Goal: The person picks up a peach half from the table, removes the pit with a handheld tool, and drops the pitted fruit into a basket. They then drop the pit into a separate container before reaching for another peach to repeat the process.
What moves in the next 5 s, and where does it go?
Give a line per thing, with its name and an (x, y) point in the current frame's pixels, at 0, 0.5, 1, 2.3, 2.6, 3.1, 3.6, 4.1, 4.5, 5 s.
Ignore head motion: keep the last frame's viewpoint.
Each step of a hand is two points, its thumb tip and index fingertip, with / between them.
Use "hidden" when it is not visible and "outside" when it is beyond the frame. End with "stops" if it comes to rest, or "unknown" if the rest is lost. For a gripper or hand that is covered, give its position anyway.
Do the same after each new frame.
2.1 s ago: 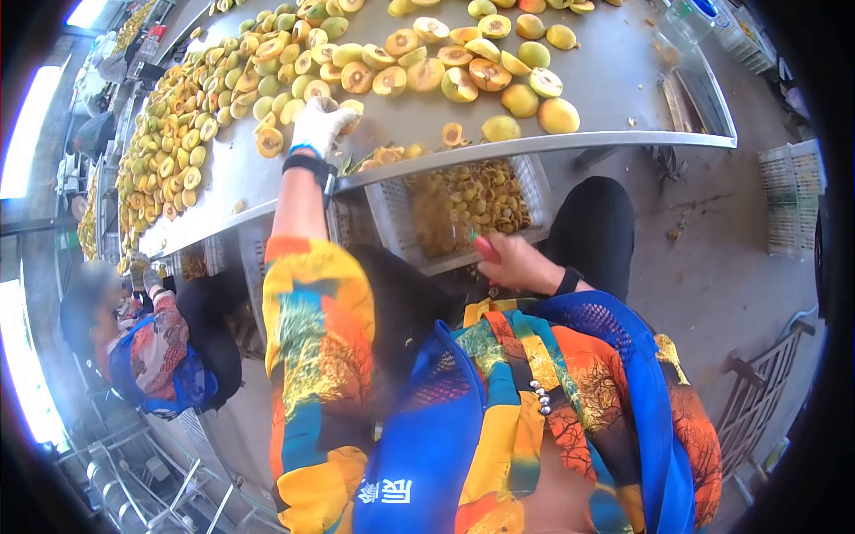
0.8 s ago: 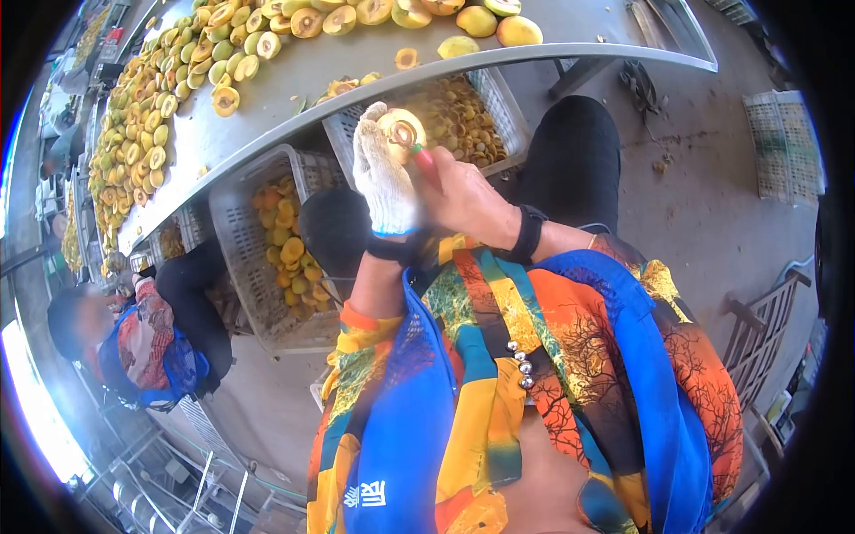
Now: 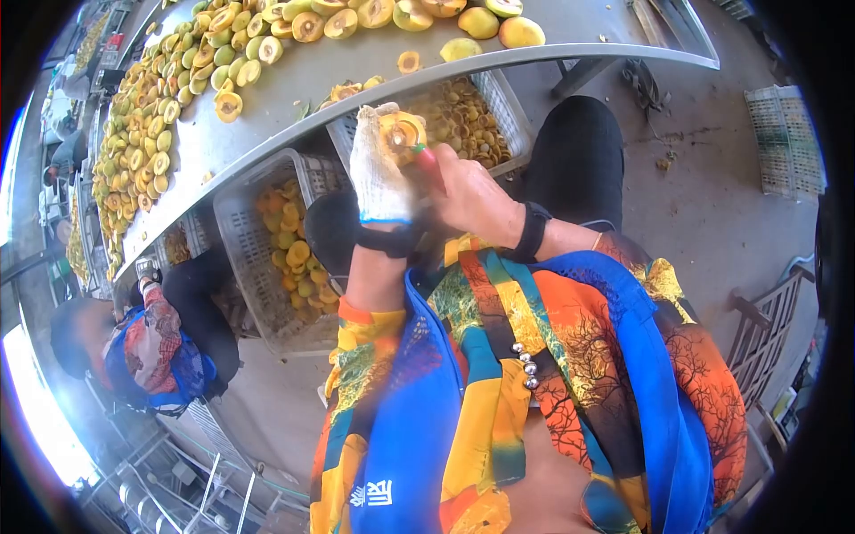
red-handled pitting tool: (425, 158) (429, 154) (429, 179) (438, 193) (445, 146) (432, 170) (413, 127) (422, 102) (423, 163) (426, 184)
yellow peach half: (402, 136) (406, 134) (407, 150) (429, 155) (365, 140) hidden hidden hidden hidden hidden
yellow peach half: (228, 105) (228, 105) (228, 105) (228, 105) (228, 105) (228, 105) (273, 90) (385, 131) (390, 149) (410, 161)
left hand: (369, 116)/(394, 112) (364, 123)/(390, 112) (389, 120)/(407, 123) (387, 111)/(424, 128) (313, 131)/(349, 121) (222, 141)/(200, 143) (288, 100)/(266, 73) (351, 127)/(362, 102) (353, 136)/(374, 123) (387, 133)/(404, 130)
right hand: (433, 186)/(437, 167) (434, 177)/(442, 166) (434, 199)/(431, 180) (452, 230)/(433, 223) (454, 181)/(440, 166) (436, 189)/(444, 173) (400, 150)/(407, 125) (393, 130)/(402, 117) (418, 186)/(436, 166) (435, 204)/(440, 190)

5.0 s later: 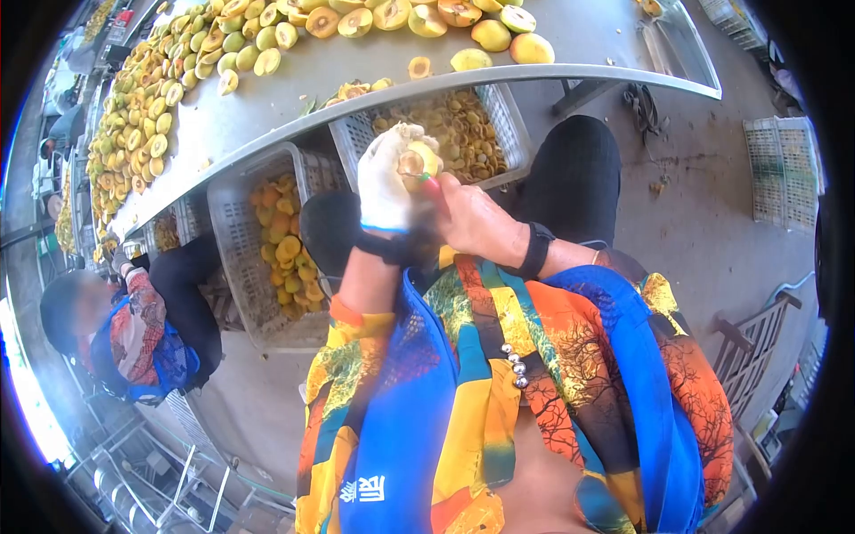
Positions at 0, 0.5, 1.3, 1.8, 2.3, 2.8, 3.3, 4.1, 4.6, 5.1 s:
red-handled pitting tool: (430, 188) (426, 194) (425, 193) (431, 151) (428, 183) (442, 115) (416, 149) (429, 199) (427, 190) (449, 171)
yellow peach half: (417, 164) (405, 168) (412, 161) (340, 152) hidden hidden hidden hidden hidden hidden
yellow-green peach half: (267, 61) (267, 61) (267, 61) (267, 61) (267, 61) (332, 65) (399, 162) (406, 176) (411, 162) hidden
left hand: (397, 133)/(413, 132) (380, 130)/(407, 139) (394, 127)/(418, 143) (300, 138)/(330, 132) (253, 80)/(230, 72) (338, 80)/(332, 52) (385, 148)/(405, 139) (374, 137)/(405, 148) (377, 129)/(410, 141) (252, 204)/(259, 207)
right hand: (438, 209)/(444, 195) (430, 214)/(427, 201) (429, 232)/(418, 226) (429, 187)/(415, 180) (438, 191)/(437, 182) (424, 132)/(428, 121) (409, 164)/(419, 142) (438, 212)/(443, 203) (431, 217)/(422, 216) (453, 191)/(459, 184)

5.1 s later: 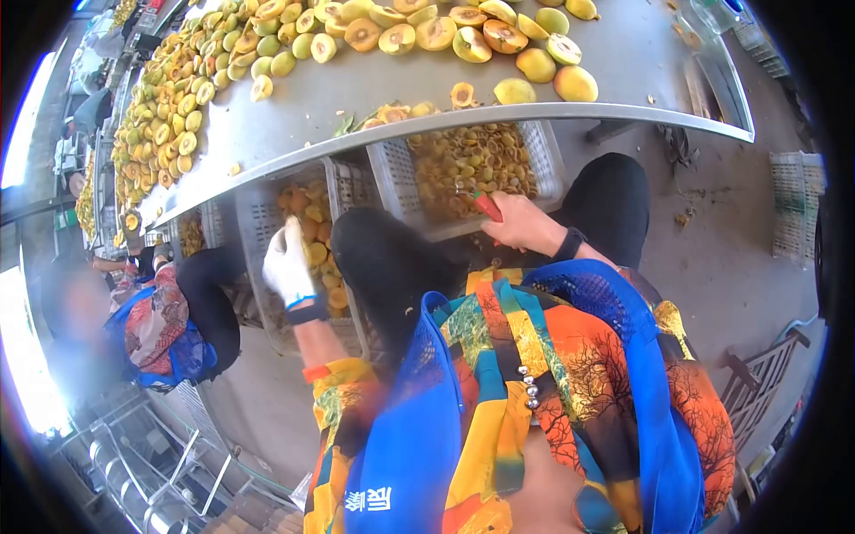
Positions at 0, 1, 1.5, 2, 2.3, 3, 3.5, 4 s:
red-handled pitting tool: (485, 204) (490, 135) (472, 191) (471, 202) (462, 214) (461, 210) (464, 223) (474, 222)
yellow peach half: (397, 39) (455, 143) (435, 170) (450, 172) (440, 187) (445, 183) (446, 193) (460, 183)
left hand: (285, 220)/(290, 221) (459, 167)/(460, 138) (413, 164)/(437, 158) (426, 166)/(438, 150) (421, 151)/(449, 165) (424, 148)/(454, 158) (436, 157)/(457, 168) (442, 150)/(469, 169)
right hand: (488, 226)/(494, 217) (479, 141)/(467, 153) (464, 208)/(480, 192) (473, 225)/(484, 215) (472, 236)/(474, 221) (471, 237)/(471, 218) (460, 246)/(456, 236) (473, 258)/(463, 248)

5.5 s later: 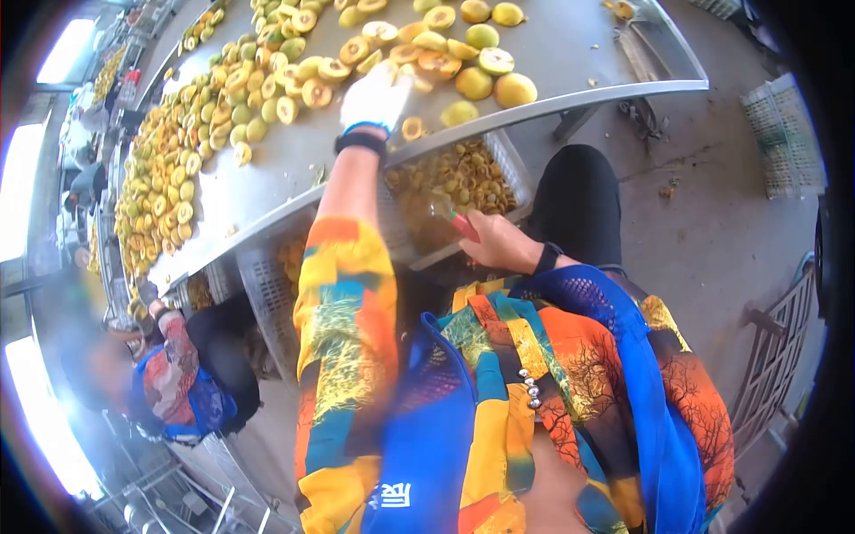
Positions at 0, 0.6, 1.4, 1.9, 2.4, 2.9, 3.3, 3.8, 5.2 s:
red-handled pitting tool: (461, 224) (461, 160) (423, 225) (424, 248) (439, 238) (446, 245) (443, 245) (436, 241) (436, 255)
yellow-green peach half: hidden (430, 173) (416, 233) (407, 227) (415, 224) (425, 230) (418, 233) (421, 216) (419, 231)
left hand: (397, 85)/(376, 73) (421, 186)/(410, 158) (413, 223)/(419, 203) (373, 210)/(400, 208) (381, 209)/(403, 204) (410, 201)/(422, 200) (415, 199)/(427, 207) (396, 197)/(413, 197) (400, 194)/(425, 206)
right hand: (467, 240)/(472, 230) (444, 177)/(438, 172) (425, 233)/(427, 222) (419, 269)/(421, 251) (434, 254)/(447, 239) (451, 261)/(456, 248) (453, 259)/(454, 248) (444, 262)/(440, 250) (449, 272)/(448, 262)

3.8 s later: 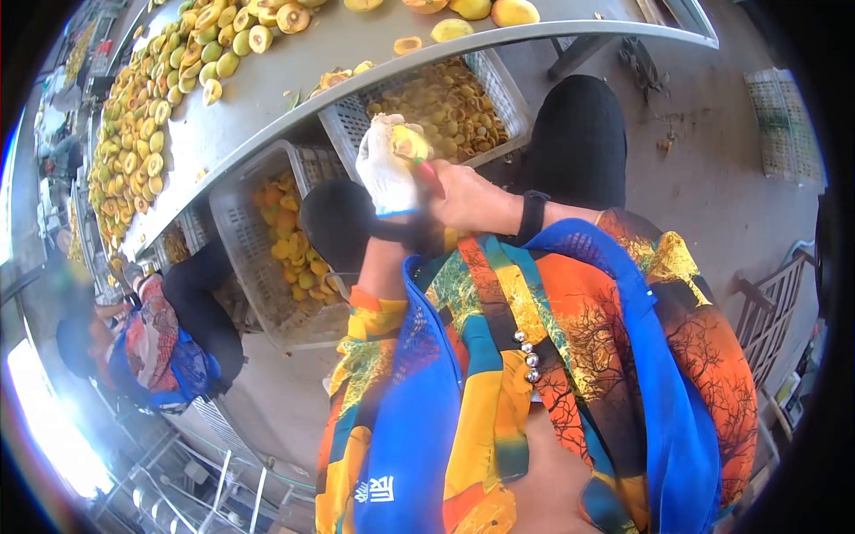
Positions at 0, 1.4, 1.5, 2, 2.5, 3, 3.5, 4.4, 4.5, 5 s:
red-handled pitting tool: (426, 172) (426, 189) (426, 186) (423, 184) (423, 188) (427, 182) (418, 172) (452, 144) (459, 145) (452, 67)
yellow peach half: (363, 3) (363, 3) (363, 3) (363, 3) (363, 3) (363, 3) (363, 3) (363, 3) outside (410, 92)
left hand: (381, 122)/(400, 123) (386, 118)/(414, 133) (381, 117)/(411, 131) (365, 125)/(397, 132) (378, 120)/(414, 134) (380, 113)/(419, 130) (355, 113)/(392, 116) (342, 7)/outside outside (415, 110)/(412, 35)
right hand: (435, 197)/(431, 182) (441, 208)/(439, 197) (441, 209)/(439, 198) (435, 215)/(432, 211) (435, 211)/(432, 201) (435, 221)/(426, 214) (424, 206)/(414, 201) (452, 161)/(457, 150) (465, 157)/(469, 147) (433, 80)/(434, 74)

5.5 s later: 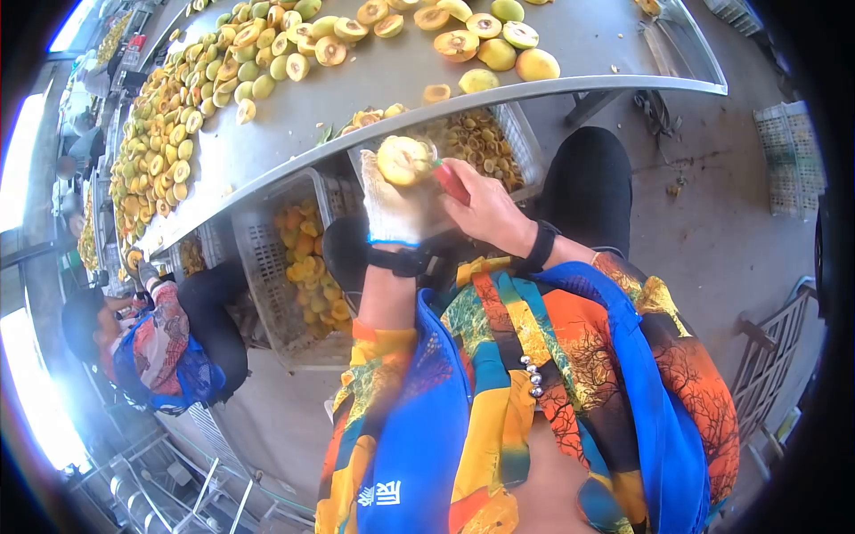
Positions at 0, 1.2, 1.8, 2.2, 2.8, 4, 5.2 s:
red-handled pitting tool: (448, 179) (450, 200) (456, 187) (452, 197) (437, 242) (456, 205) (464, 215)
yellow peach half: (403, 160) (425, 179) (427, 174) (432, 179) (424, 182) (430, 177) (446, 182)
left hand: (363, 148)/(398, 128) (407, 145)/(432, 150) (393, 147)/(425, 144) (406, 156)/(432, 149) (396, 156)/(433, 156) (411, 140)/(441, 152) (435, 151)/(447, 155)
right hand: (444, 196)/(445, 162) (461, 220)/(463, 207) (455, 205)/(464, 194) (459, 216)/(461, 204) (444, 250)/(445, 240) (464, 226)/(464, 216) (471, 252)/(459, 244)

